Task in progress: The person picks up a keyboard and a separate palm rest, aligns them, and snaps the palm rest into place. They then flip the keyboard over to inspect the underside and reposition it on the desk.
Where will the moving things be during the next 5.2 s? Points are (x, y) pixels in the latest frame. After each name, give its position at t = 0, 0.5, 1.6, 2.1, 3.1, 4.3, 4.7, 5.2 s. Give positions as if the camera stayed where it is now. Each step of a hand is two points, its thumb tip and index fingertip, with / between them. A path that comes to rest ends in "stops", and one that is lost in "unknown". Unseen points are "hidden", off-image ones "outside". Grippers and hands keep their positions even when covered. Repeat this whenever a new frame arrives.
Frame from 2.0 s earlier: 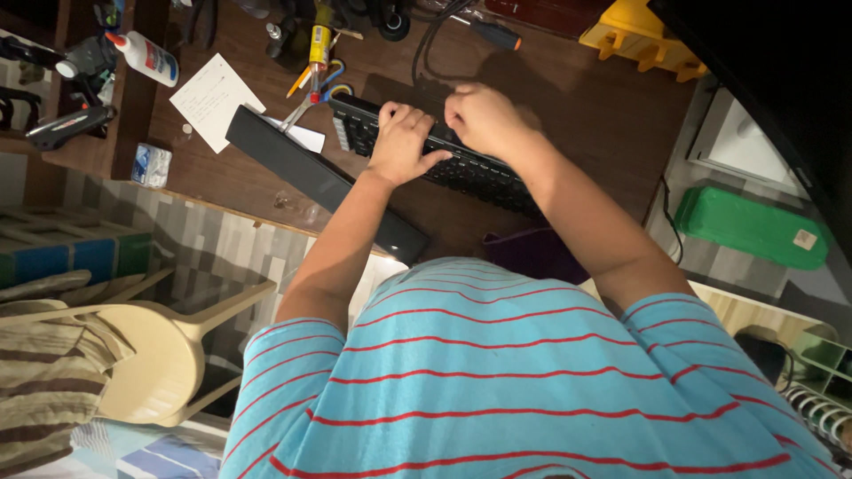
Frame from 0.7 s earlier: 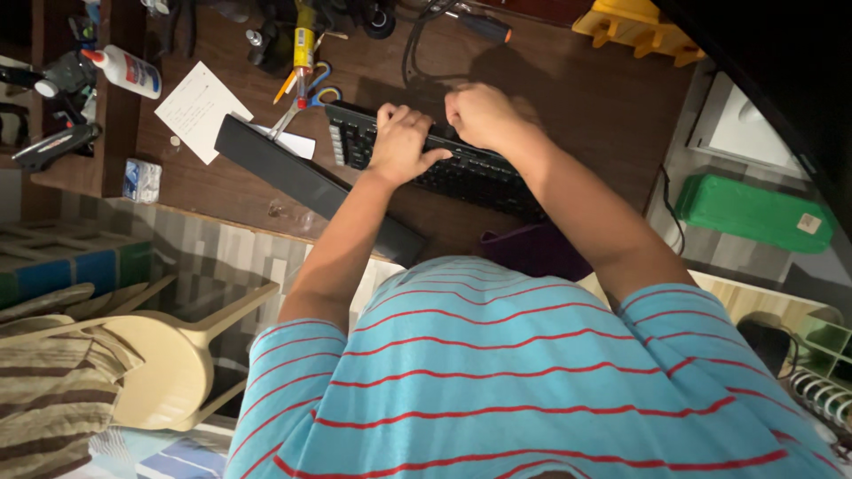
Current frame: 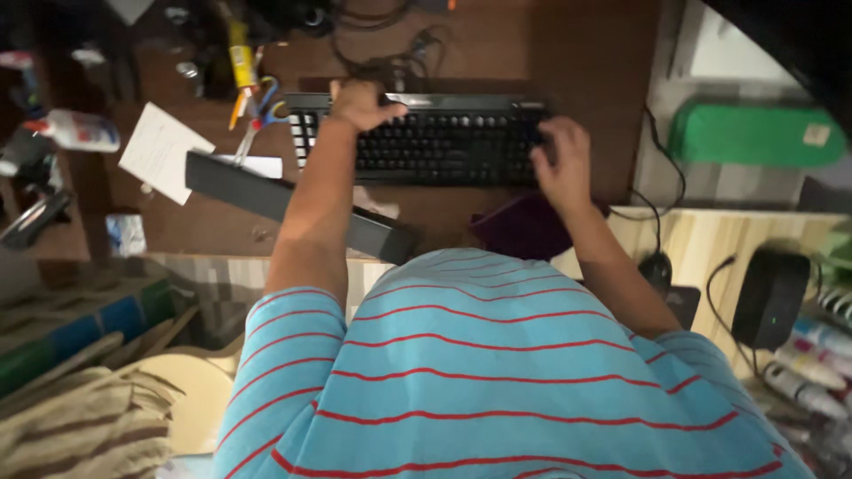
black keyboard: (419, 141) (435, 140) (400, 101) (419, 119) (454, 77) (459, 109) (439, 106) (399, 115)
long black palm rest: (286, 202) (286, 202) (286, 202) (286, 202) (286, 202) (286, 202) (286, 202) (271, 178)
purple cloth: (523, 226) (549, 223) (525, 35) (588, 70) hidden (489, 127) (585, 133) (548, 139)
left hand: (404, 113)/(378, 101) (405, 106)/(379, 100) (282, 111)/(281, 125) (301, 135)/(333, 133) (344, 25)/(371, 41) (334, 102)/(328, 109) (329, 123)/(300, 107) (286, 192)/(277, 193)
right hand: (536, 151)/(543, 127) (517, 247)/(509, 231) (521, 65)/(528, 41) (596, 85)/(620, 62) (356, 125)/(357, 81) (501, 159)/(490, 139) (594, 154)/(604, 124) (391, 230)/(393, 185)

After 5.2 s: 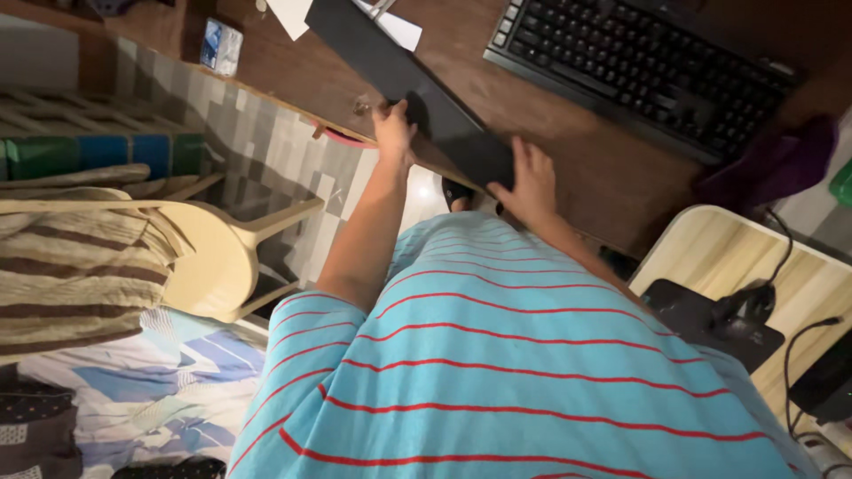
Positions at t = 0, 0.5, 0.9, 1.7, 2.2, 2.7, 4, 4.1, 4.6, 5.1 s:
long black palm rest: (413, 90) (399, 112) (412, 102) (483, 117) (523, 149) (542, 131) (560, 129) (563, 130) (576, 128) (568, 131)
left hand: (402, 105)/(391, 102) (390, 83)/(418, 81) (391, 71)/(410, 46) (384, 83)/(441, 46) (368, 100)/(425, 75) (387, 57)/(404, 69) (405, 83)/(396, 51) (401, 88)/(391, 44) (385, 82)/outside (382, 83)/(378, 4)
right hand: (495, 187)/(520, 142) (502, 186)/(492, 174) (559, 177)/(550, 154) (604, 207)/(592, 182) (627, 232)/(632, 196) (652, 195)/(659, 177) (667, 187)/(681, 169) (664, 196)/(687, 175) (678, 196)/(743, 152) (672, 197)/(734, 154)

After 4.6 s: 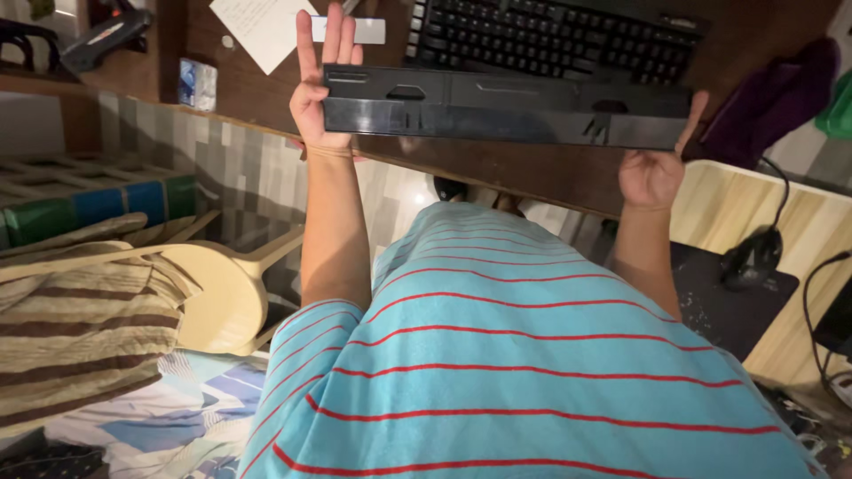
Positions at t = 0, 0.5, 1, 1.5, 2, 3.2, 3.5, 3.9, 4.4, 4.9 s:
long black palm rest: (506, 108) (502, 108) (503, 121) (514, 106) (512, 108) (516, 111) (515, 105) (510, 104) (505, 110) (418, 71)
left hand: (326, 93)/(302, 9) (324, 94)/(302, 15) (350, 75)/(367, 72) (395, 68)/(373, 66) (403, 79)/(371, 76) (410, 69)/(379, 48) (405, 73)/(370, 66) (405, 73)/(374, 60) (370, 66)/(365, 67) (373, 48)/(414, 38)
right hand: (646, 150)/(703, 95) (640, 153)/(695, 98) (631, 157)/(649, 140) (634, 130)/(648, 124) (631, 123)/(648, 120) (632, 133)/(651, 127) (635, 124)/(652, 118) (629, 123)/(646, 118) (621, 152)/(639, 141) (551, 153)/(571, 149)

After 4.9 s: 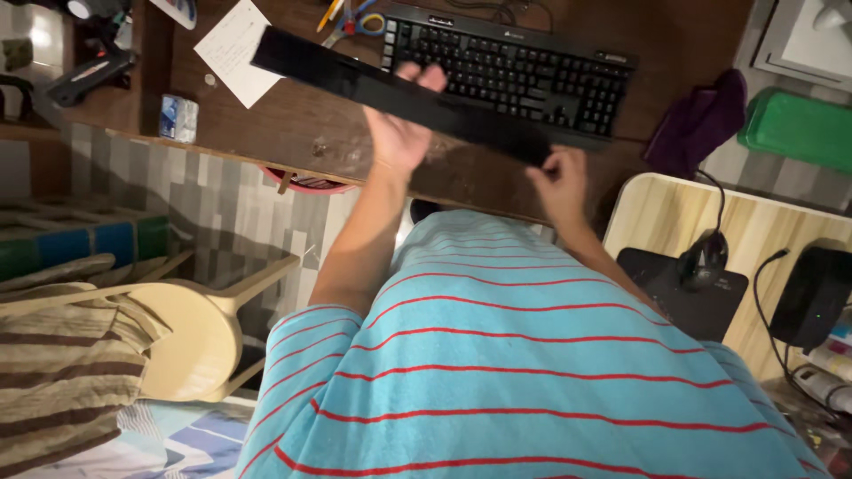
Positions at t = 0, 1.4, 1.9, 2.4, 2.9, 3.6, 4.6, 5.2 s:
long black palm rest: (406, 98) (453, 159) (484, 134) (482, 136) (484, 140) (477, 142) (465, 141) (468, 142)
left hand: (365, 77)/(404, 68) (489, 158)/(474, 132) (372, 122)/(364, 115) (374, 116)/(357, 96) (376, 117)/(362, 104) (358, 106)/(352, 105) (353, 106)/(344, 106) (349, 119)/(358, 114)
right hand: (530, 172)/(548, 167) (564, 182)/(542, 175) (592, 166)/(571, 160) (585, 164)/(608, 162) (594, 151)/(610, 144) (583, 146)/(603, 147) (569, 144)/(589, 147) (573, 162)/(589, 151)

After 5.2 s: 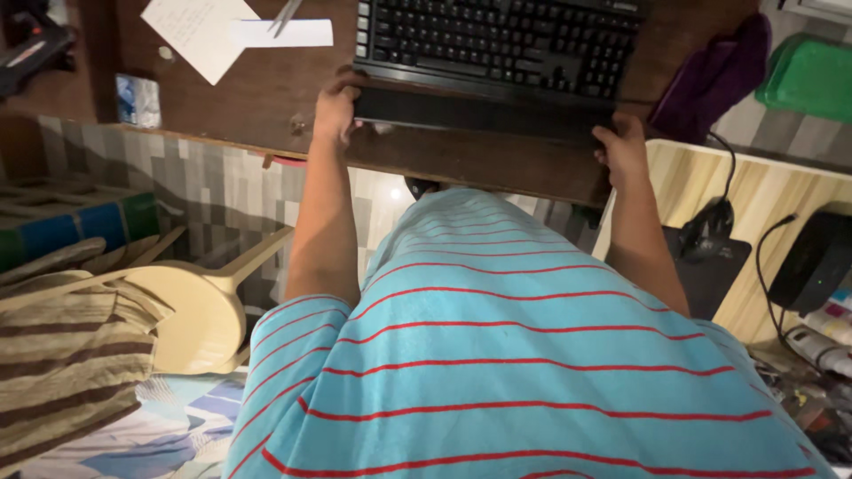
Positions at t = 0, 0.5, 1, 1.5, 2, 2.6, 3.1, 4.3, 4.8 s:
long black palm rest: (482, 113) (477, 103) (463, 109) (450, 130) (439, 140) (430, 130) (452, 134) (463, 133) (449, 130)
left hand: (353, 93)/(362, 87) (311, 75)/(338, 98) (318, 95)/(324, 93) (341, 128)/(343, 117) (383, 147)/(378, 137) (383, 129)/(378, 127) (396, 131)/(389, 127) (381, 140)/(381, 139) (376, 123)/(376, 125)
right hand: (595, 131)/(612, 118) (614, 129)/(619, 144) (606, 141)/(606, 152) (599, 151)/(592, 153) (585, 161)/(577, 161) (529, 185)/(545, 147) (560, 188)/(574, 160) (585, 186)/(594, 158) (570, 192)/(573, 161)

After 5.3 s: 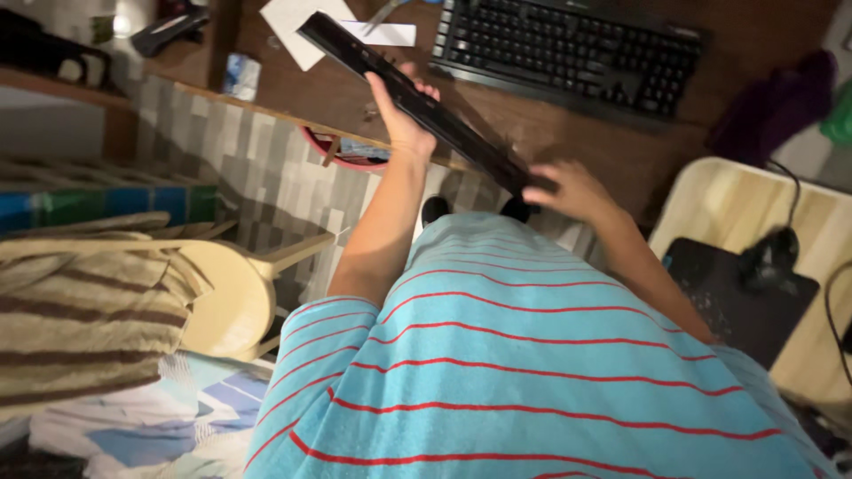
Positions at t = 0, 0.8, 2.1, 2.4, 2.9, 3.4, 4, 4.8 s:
black keyboard: (567, 56) (567, 56) (567, 56) (567, 56) (565, 53) (560, 17) outside outside
long black palm rest: (423, 112) (377, 109) (427, 99) (434, 114) (415, 144) (425, 141) (442, 115) (441, 93)
left hand: (366, 76)/(408, 73) (330, 94)/(374, 74) (344, 80)/(407, 47) (348, 98)/(407, 73) (330, 129)/(385, 106) (344, 128)/(394, 109) (353, 98)/(404, 83) (352, 79)/(409, 43)
right hand: (526, 192)/(529, 161) (374, 89)/(373, 87) (527, 189)/(550, 141) (571, 148)/(588, 117) (587, 102)/(590, 99) (592, 79)/(590, 68) outside outside

